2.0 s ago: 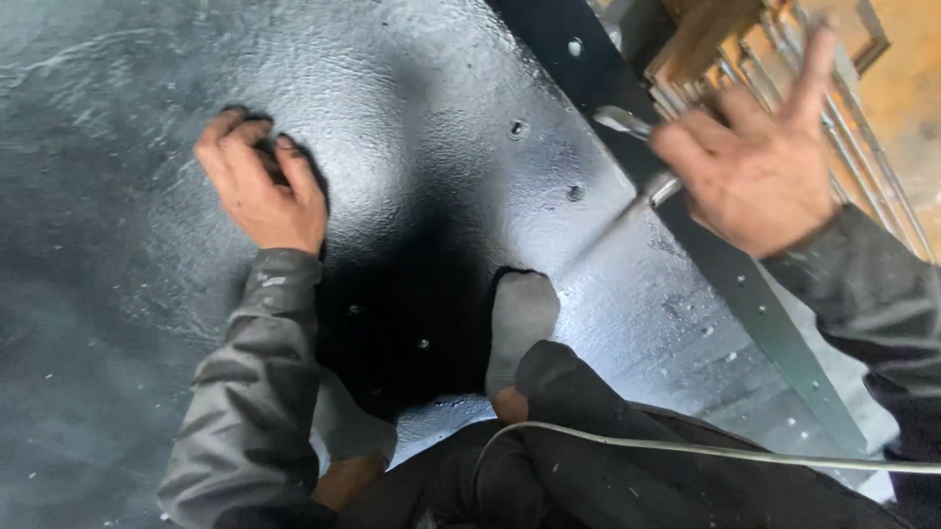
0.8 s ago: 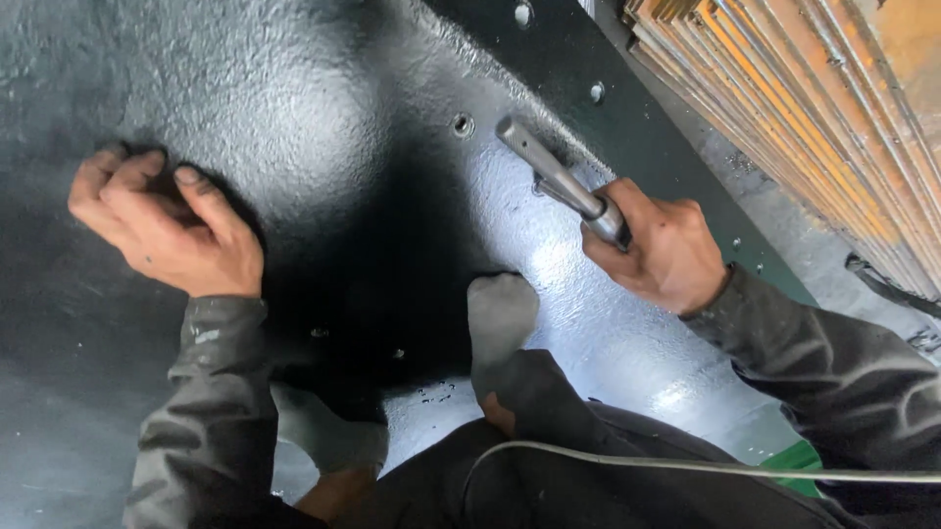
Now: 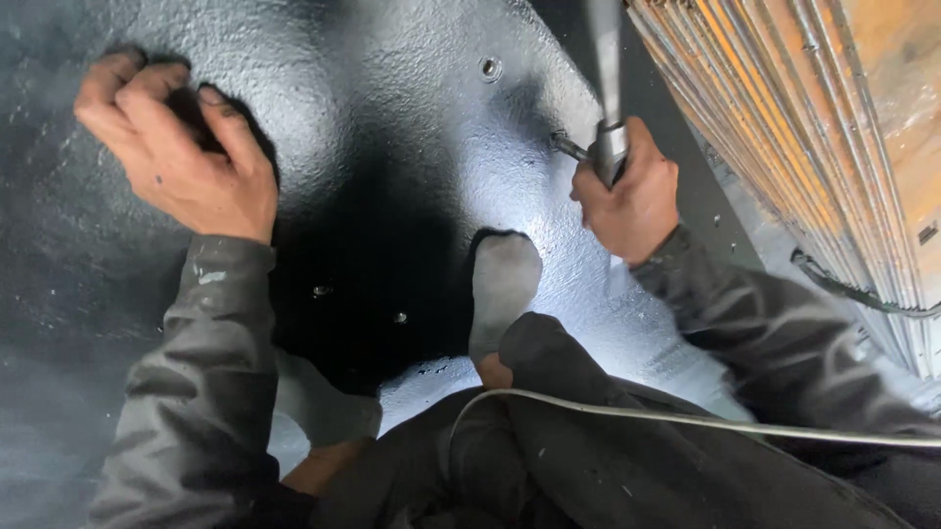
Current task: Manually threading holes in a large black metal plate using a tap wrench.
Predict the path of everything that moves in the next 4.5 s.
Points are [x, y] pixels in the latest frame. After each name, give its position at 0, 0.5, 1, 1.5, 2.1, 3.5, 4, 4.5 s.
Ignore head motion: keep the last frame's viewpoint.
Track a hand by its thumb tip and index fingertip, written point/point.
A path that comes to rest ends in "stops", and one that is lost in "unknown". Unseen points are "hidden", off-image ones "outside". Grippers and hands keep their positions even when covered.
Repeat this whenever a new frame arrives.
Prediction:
steel tap wrench with tap: [610, 147] [621, 157] [630, 170] [636, 140] [571, 128] hidden [633, 183] [634, 172]
left hand: [206, 118]/[183, 84] [611, 276]/[584, 255] [523, 242]/[515, 226] unknown
right hand: [586, 165]/[602, 153] [653, 115]/[679, 78] [682, 144]/[728, 110] [634, 229]/[643, 193] [487, 160]/[419, 158] [423, 100]/[433, 77] [799, 26]/[779, 5] [545, 298]/[536, 288]

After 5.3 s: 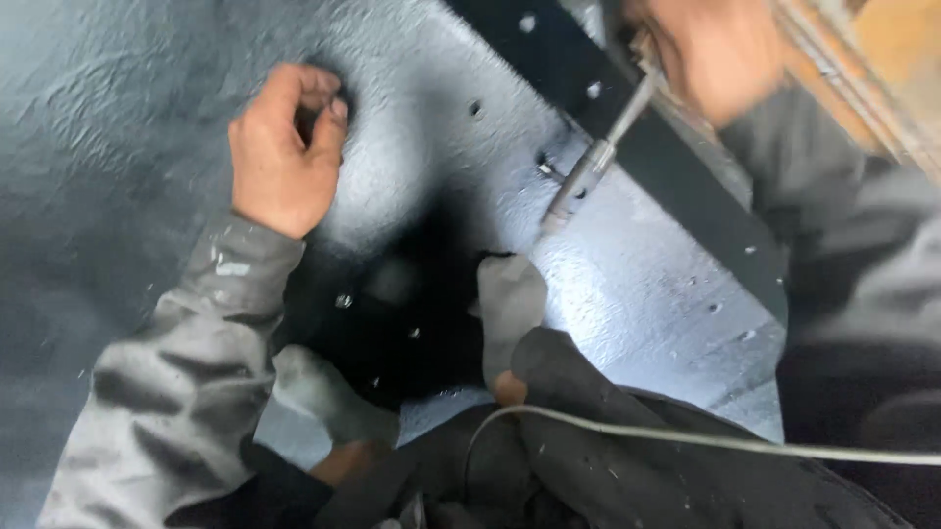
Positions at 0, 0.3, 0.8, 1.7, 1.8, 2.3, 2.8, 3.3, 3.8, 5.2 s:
steel tap wrench with tap: [579, 185] [578, 182] [582, 183] [584, 191] [576, 188] [552, 180] [573, 193] [539, 195] [496, 240] [527, 241]
left hand: [332, 104]/[326, 92] [351, 100]/[352, 85] [269, 115]/[268, 109] [299, 86]/[294, 81] [302, 93]/[298, 82] [313, 110]/[310, 99] [308, 131]/[308, 124] [517, 82]/[500, 51] [519, 316]/[472, 279] [441, 265]/[432, 251]
right hand: [668, 51]/[668, 29] [542, 329]/[513, 294] [686, 34]/[697, 27] [709, 50]/[711, 40] [720, 165]/[728, 162] [401, 248]/[397, 232] [708, 134]/[713, 114] [601, 290]/[596, 282] [488, 141]/[422, 116] [600, 181]/[633, 206]

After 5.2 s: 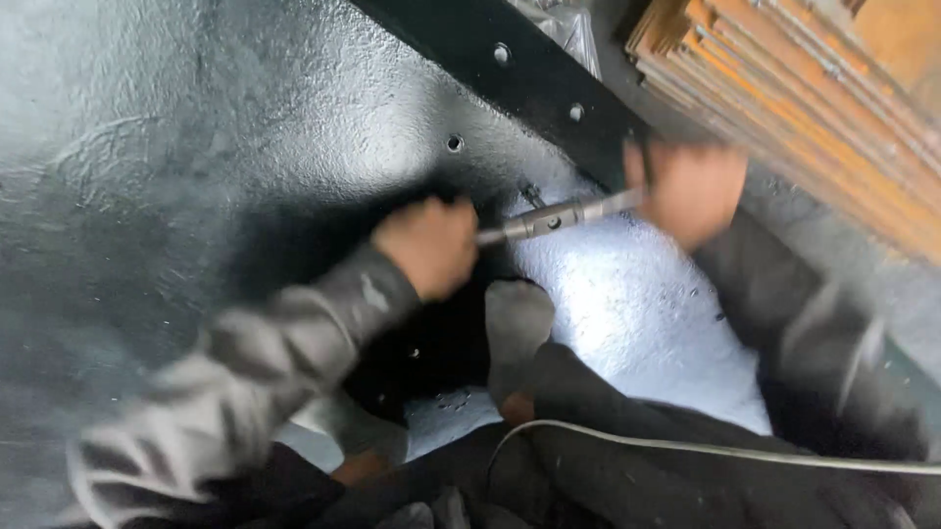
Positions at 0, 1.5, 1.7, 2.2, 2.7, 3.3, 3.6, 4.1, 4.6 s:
steel tap wrench with tap: [551, 220] [576, 266] [585, 262] [568, 246] [574, 254] [580, 258] [557, 248] [560, 255] [544, 249]
left hand: [468, 246]/[459, 235] [625, 141]/[649, 109] [559, 260]/[540, 222] [498, 291]/[489, 284] [600, 166]/[594, 141] [584, 321]/[576, 327] [530, 321]/[526, 318] [497, 213]/[497, 191] [500, 185]/[478, 189]
right hand: [622, 159]/[655, 182] [540, 321]/[541, 308] [629, 244]/[651, 211] [604, 177]/[625, 172] [562, 312]/[570, 305] [581, 171]/[549, 140] [569, 157]/[605, 145] [610, 260]/[631, 268] [582, 289]/[590, 301]

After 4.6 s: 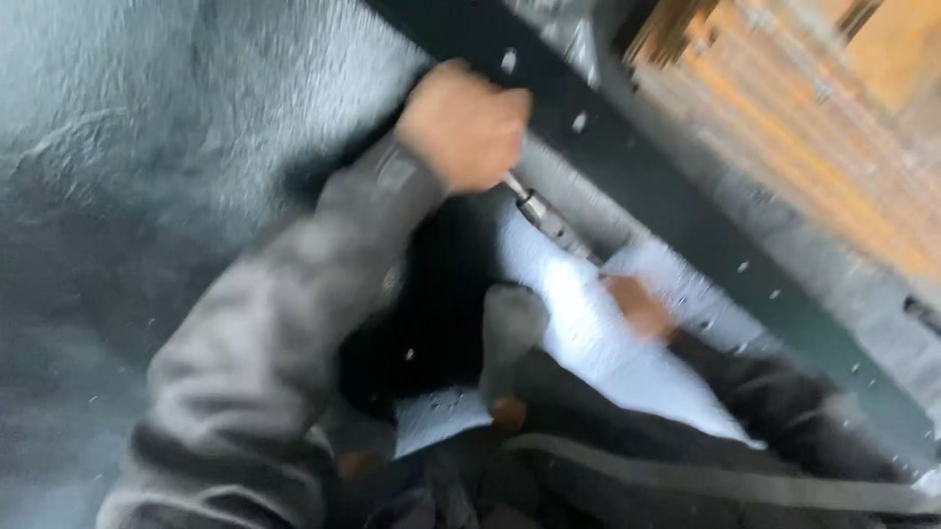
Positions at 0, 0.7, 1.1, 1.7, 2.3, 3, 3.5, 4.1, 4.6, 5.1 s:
steel tap wrench with tap: [553, 225] [544, 201] [537, 184] [533, 194] [539, 216] [578, 265] [681, 311] [613, 270] [686, 234] [639, 263]
left hand: [511, 150]/[486, 153] [505, 294]/[503, 281] [545, 134]/[563, 104] [452, 244]/[428, 228] [572, 338]/[581, 319] [416, 156]/[427, 95] [466, 90]/[475, 6] [507, 30]/outside [528, 10]/outside outside
right hand: [589, 269]/[595, 282] [337, 164]/[350, 155] [476, 325]/[463, 314] [614, 164]/[601, 173] [446, 270]/[444, 247] [672, 338]/[631, 329] [747, 222]/[748, 165] [575, 365]/[581, 362] [672, 192]/[703, 185] [664, 238]/[658, 263]

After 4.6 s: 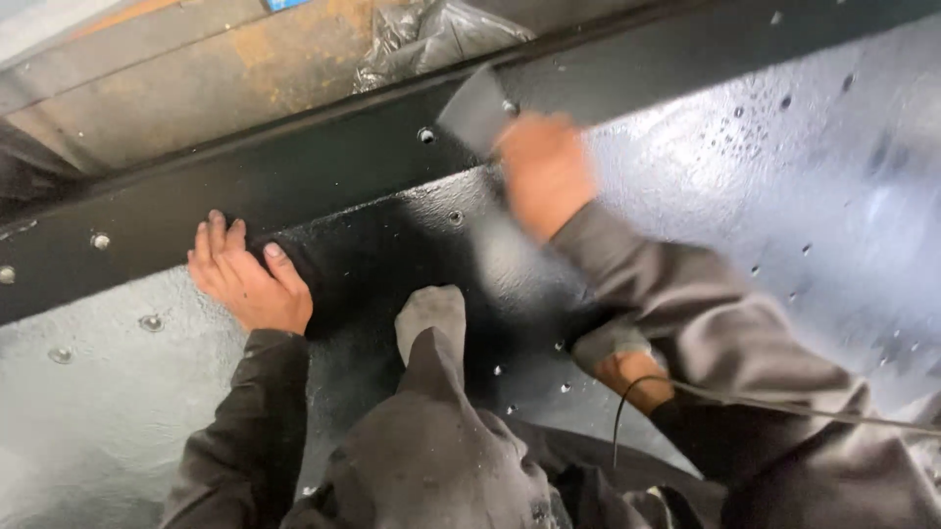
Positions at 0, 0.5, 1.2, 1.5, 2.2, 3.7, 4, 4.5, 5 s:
steel tap wrench with tap: [537, 184] [559, 206] [561, 214] [557, 202] [564, 203] [546, 213] [557, 216] [553, 235] [746, 318]
left hand: [272, 244]/[239, 222] [255, 182]/[241, 159] [360, 118]/[364, 105] [402, 137]/[409, 128] [393, 125]/[399, 116] [421, 154]/[428, 141] [429, 165]/[435, 153] [399, 152]/[405, 142] [536, 221]/[548, 204]
right hand: [492, 171]/[503, 144] [548, 178]/[584, 178] [545, 227]/[566, 223] [526, 230]/[558, 175] [550, 208]/[536, 204] [550, 226]/[542, 193] [564, 213]/[539, 215] [547, 241]/[538, 210] [724, 334]/[719, 318]

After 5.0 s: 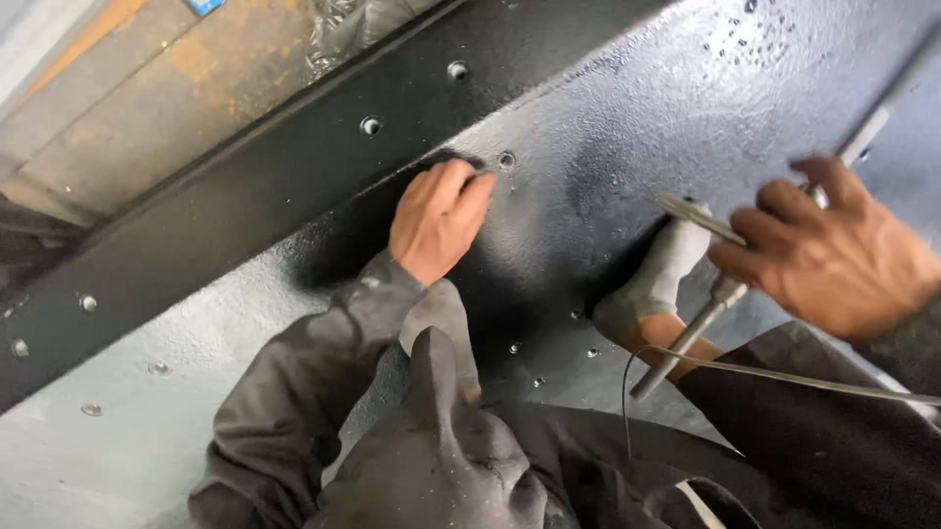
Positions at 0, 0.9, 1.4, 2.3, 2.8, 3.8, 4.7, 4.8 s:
steel tap wrench with tap: [779, 242] [739, 273] [729, 270] [345, 47] [340, 63] [340, 88] stops
left hand: [483, 197]/[490, 174] [546, 140]/[537, 58] [539, 200]/[535, 169] [324, 116]/[316, 91] [348, 106]/[342, 100] [363, 121]/[344, 104] [357, 117]/[354, 108] [362, 120]/[355, 110]
right hand: [753, 268]/[743, 249] [727, 296]/[697, 273] [714, 301]/[698, 273] [351, 83]/[349, 55] [353, 97]/[354, 65] [361, 72]/[283, 89] [316, 113]/[280, 40] [331, 117]/[304, 42]

